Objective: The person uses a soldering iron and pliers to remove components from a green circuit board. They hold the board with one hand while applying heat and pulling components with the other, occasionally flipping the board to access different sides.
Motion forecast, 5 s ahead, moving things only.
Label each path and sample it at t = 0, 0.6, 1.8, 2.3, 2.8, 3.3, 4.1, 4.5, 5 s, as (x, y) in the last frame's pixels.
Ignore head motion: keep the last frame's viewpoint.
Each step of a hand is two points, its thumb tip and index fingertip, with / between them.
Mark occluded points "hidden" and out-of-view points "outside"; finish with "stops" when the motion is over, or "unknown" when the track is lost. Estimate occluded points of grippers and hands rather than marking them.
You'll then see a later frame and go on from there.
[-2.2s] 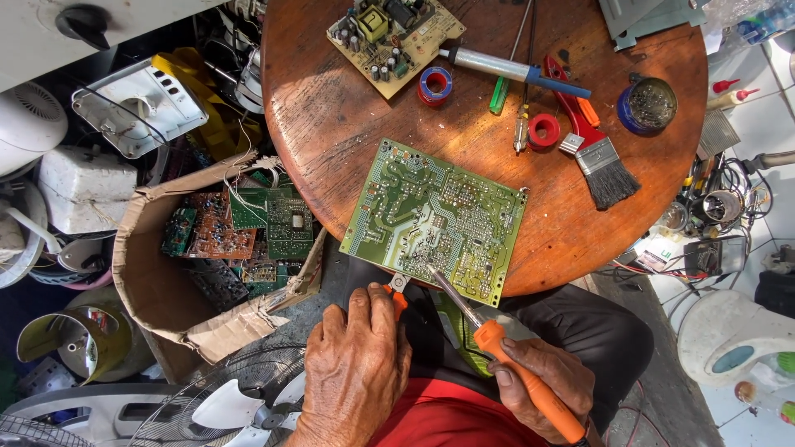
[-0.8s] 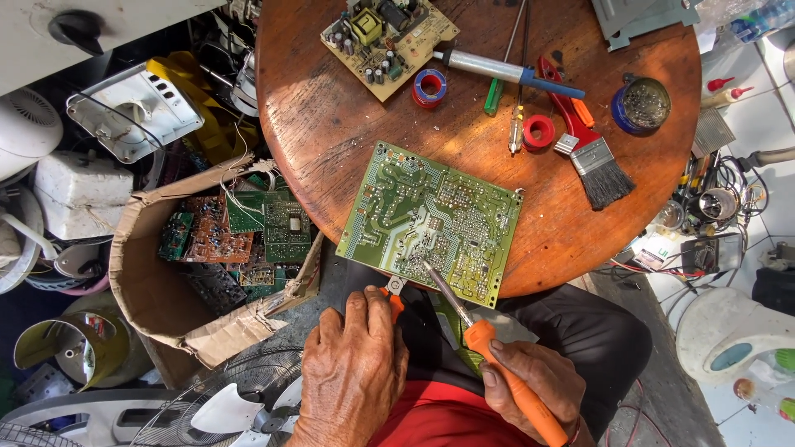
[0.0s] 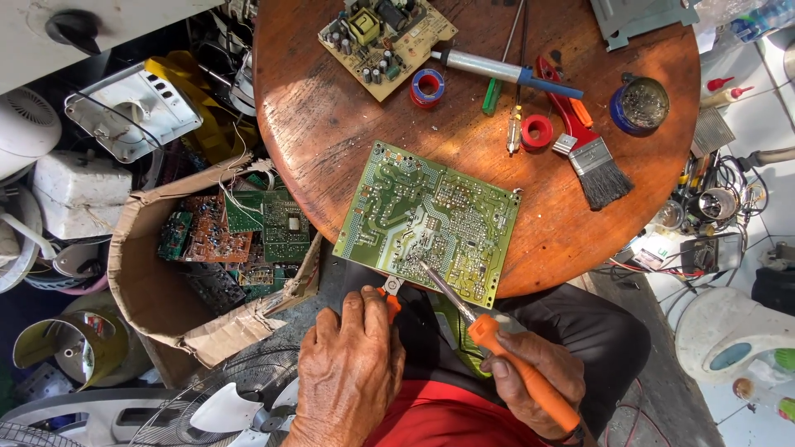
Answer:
right hand: (496, 360)/(501, 334) (481, 370)/(492, 343) (485, 373)/(498, 343) (485, 373)/(495, 346) (487, 368)/(497, 345) (486, 371)/(495, 346) (479, 373)/(484, 343) stops

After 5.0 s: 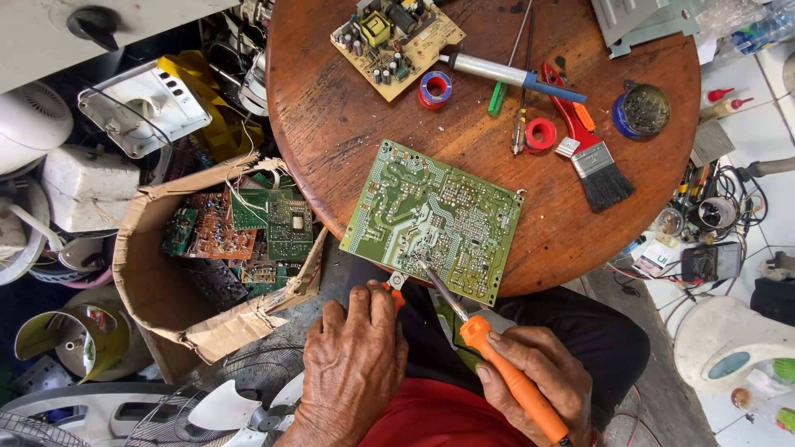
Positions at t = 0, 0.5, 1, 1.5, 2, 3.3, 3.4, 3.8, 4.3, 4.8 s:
orange-handled soldering iron: (492, 349) (491, 349) (496, 345) (518, 315) (505, 330) (621, 309) (610, 297) (633, 336) (614, 340) (493, 354)
red-handled paintbrush: (588, 147) (588, 147) (588, 147) (588, 147) (588, 147) (600, 167) (595, 171) (601, 182) (581, 194) (581, 194)
right hand: (481, 366)/(490, 335) (479, 366)/(508, 341) (494, 351)/(495, 335) (536, 315)/(525, 312) (514, 336)/(510, 319) (610, 314)/(628, 308) (597, 302)/(616, 297) (630, 344)/(639, 335) (653, 348)/(634, 354) (486, 372)/(500, 350)

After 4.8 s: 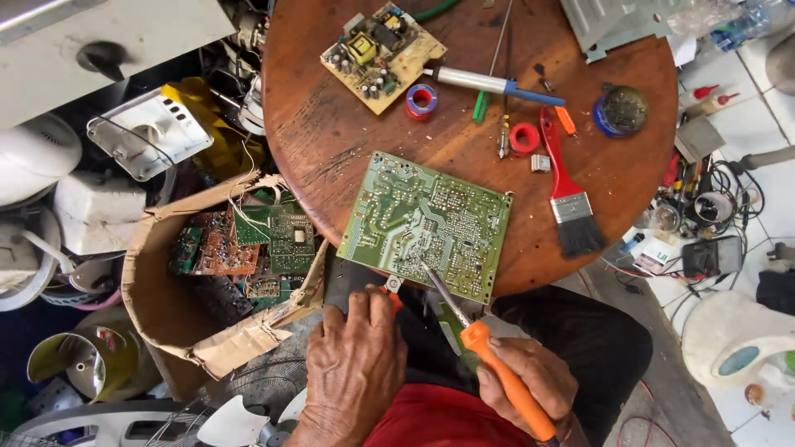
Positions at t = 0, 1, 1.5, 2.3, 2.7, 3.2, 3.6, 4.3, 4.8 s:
orange-handled soldering iron: (487, 351) (473, 344) (474, 345) (474, 345) (470, 347) (470, 349) (497, 345) (499, 360) (483, 353)
orange-handled pliers: (393, 296) (392, 296) (393, 297) (393, 297) (392, 297) (394, 293) (402, 290) (405, 283) (404, 281)
right hand: (481, 369)/(494, 347) (466, 358)/(477, 337) (466, 358)/(476, 337) (466, 358)/(476, 337) (461, 361)/(472, 338) (460, 363)/(473, 341) (477, 369)/(494, 351) (488, 369)/(497, 343) (473, 361)/(480, 338)

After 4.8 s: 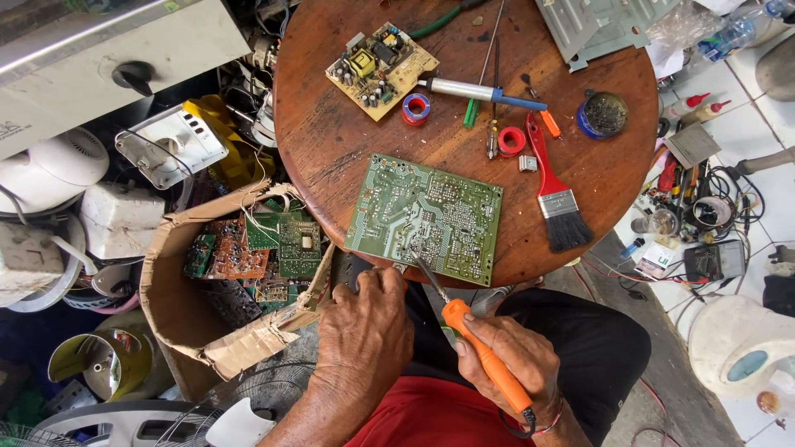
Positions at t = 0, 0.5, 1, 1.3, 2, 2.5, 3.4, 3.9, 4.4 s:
orange-handled soldering iron: (470, 330) (470, 330) (474, 328) (475, 329) (505, 323) (536, 249) (535, 231) (523, 231) (513, 277)
orange-handled pliers: (399, 269) (397, 271) (398, 270) (401, 269) (402, 265) (405, 246) (395, 260) (389, 261) (400, 289)
large green circuit board: (425, 220) (423, 220) (425, 220) (428, 219) (435, 216) (467, 233) (444, 219) (441, 217) (438, 229)
left hand: (394, 308)/(380, 286) (391, 309)/(379, 285) (394, 312)/(382, 290) (395, 311)/(381, 285) (399, 281)/(384, 274) (422, 260)/(385, 236) (400, 289)/(376, 259) (394, 290)/(374, 258) (402, 316)/(383, 296)
right hand: (460, 338)/(466, 316) (462, 339)/(467, 316) (466, 339)/(471, 314) (466, 338)/(471, 313) (495, 333)/(507, 317) (510, 263)/(524, 249) (516, 246)/(524, 231) (510, 250)/(508, 238) (491, 300)/(503, 281)

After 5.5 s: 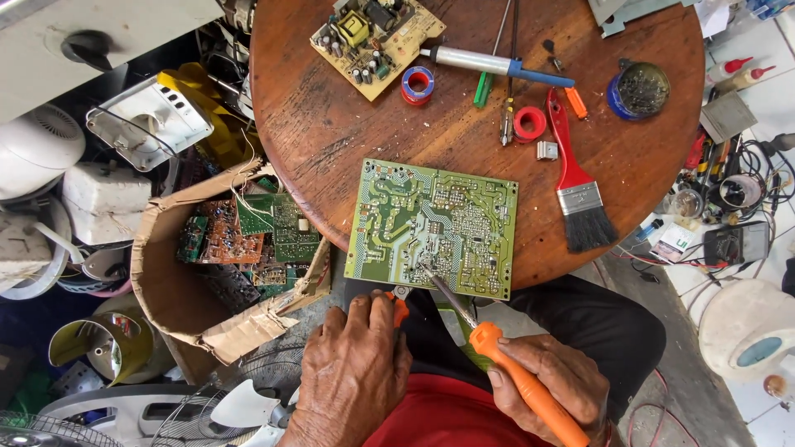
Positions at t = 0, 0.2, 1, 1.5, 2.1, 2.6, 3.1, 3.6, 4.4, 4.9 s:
orange-handled soldering iron: (502, 354) (503, 352) (500, 348) (497, 349) (520, 348) (507, 346) (510, 347) (507, 348) stops
left hand: (402, 342)/(383, 312) (403, 340)/(383, 312) (402, 330)/(385, 311) (398, 318)/(385, 317) (400, 328)/(385, 318) (399, 316)/(384, 318) (398, 318)/(385, 322) (396, 322)/(387, 319) (396, 314)/(385, 316) (398, 313)/(387, 318)
right hand: (491, 368)/(502, 345) (491, 365)/(505, 343) (495, 369)/(490, 339) (505, 377)/(475, 351) (510, 367)/(518, 334) (497, 360)/(508, 336) (504, 359)/(511, 338) (501, 362)/(509, 341) stops

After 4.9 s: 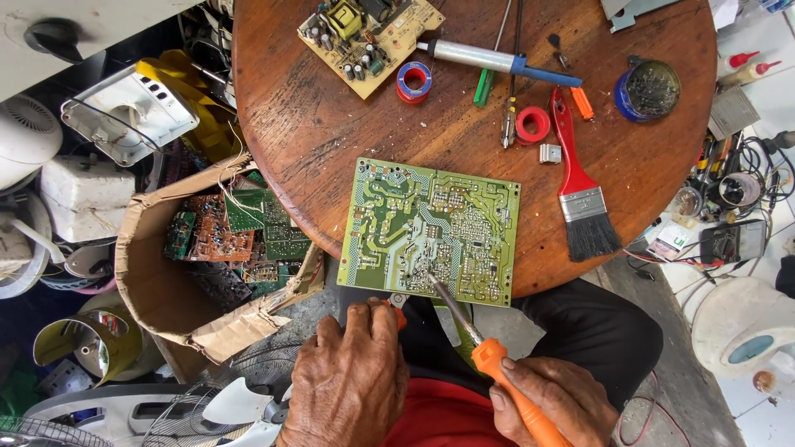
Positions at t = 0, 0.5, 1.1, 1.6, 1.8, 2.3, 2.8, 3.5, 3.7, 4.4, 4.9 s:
orange-handled soldering iron: (503, 371) (497, 369) (500, 371) (499, 373) (497, 371) (500, 375) (504, 373) (500, 371) (497, 370) (699, 277) (721, 170)
orange-handled pliers: (396, 313) (397, 313) (396, 313) (397, 313) (396, 314) (397, 314) (397, 313) (397, 313) (397, 313) (384, 286) (382, 286)
large green circuit board: (430, 232) (429, 232) (429, 232) (429, 232) (429, 233) (429, 233) (430, 231) (429, 232) (429, 232) (425, 209) (422, 211)
left hand: (393, 326)/(381, 331) (393, 330)/(381, 334) (391, 333)/(382, 331) (390, 333)/(381, 329) (393, 329)/(382, 330) (390, 342)/(383, 334) (391, 343)/(384, 332) (389, 342)/(382, 333) (388, 337)/(383, 333) (391, 339)/(371, 277) (387, 338)/(375, 264)
right hand: (496, 381)/(508, 361) (488, 382)/(501, 362) (492, 382)/(505, 363) (492, 385)/(502, 365) (487, 386)/(500, 363) (492, 387)/(505, 365) (498, 383)/(508, 362) (492, 385)/(503, 362) (489, 383)/(499, 360) (687, 277)/(707, 267) (695, 176)/(715, 153)

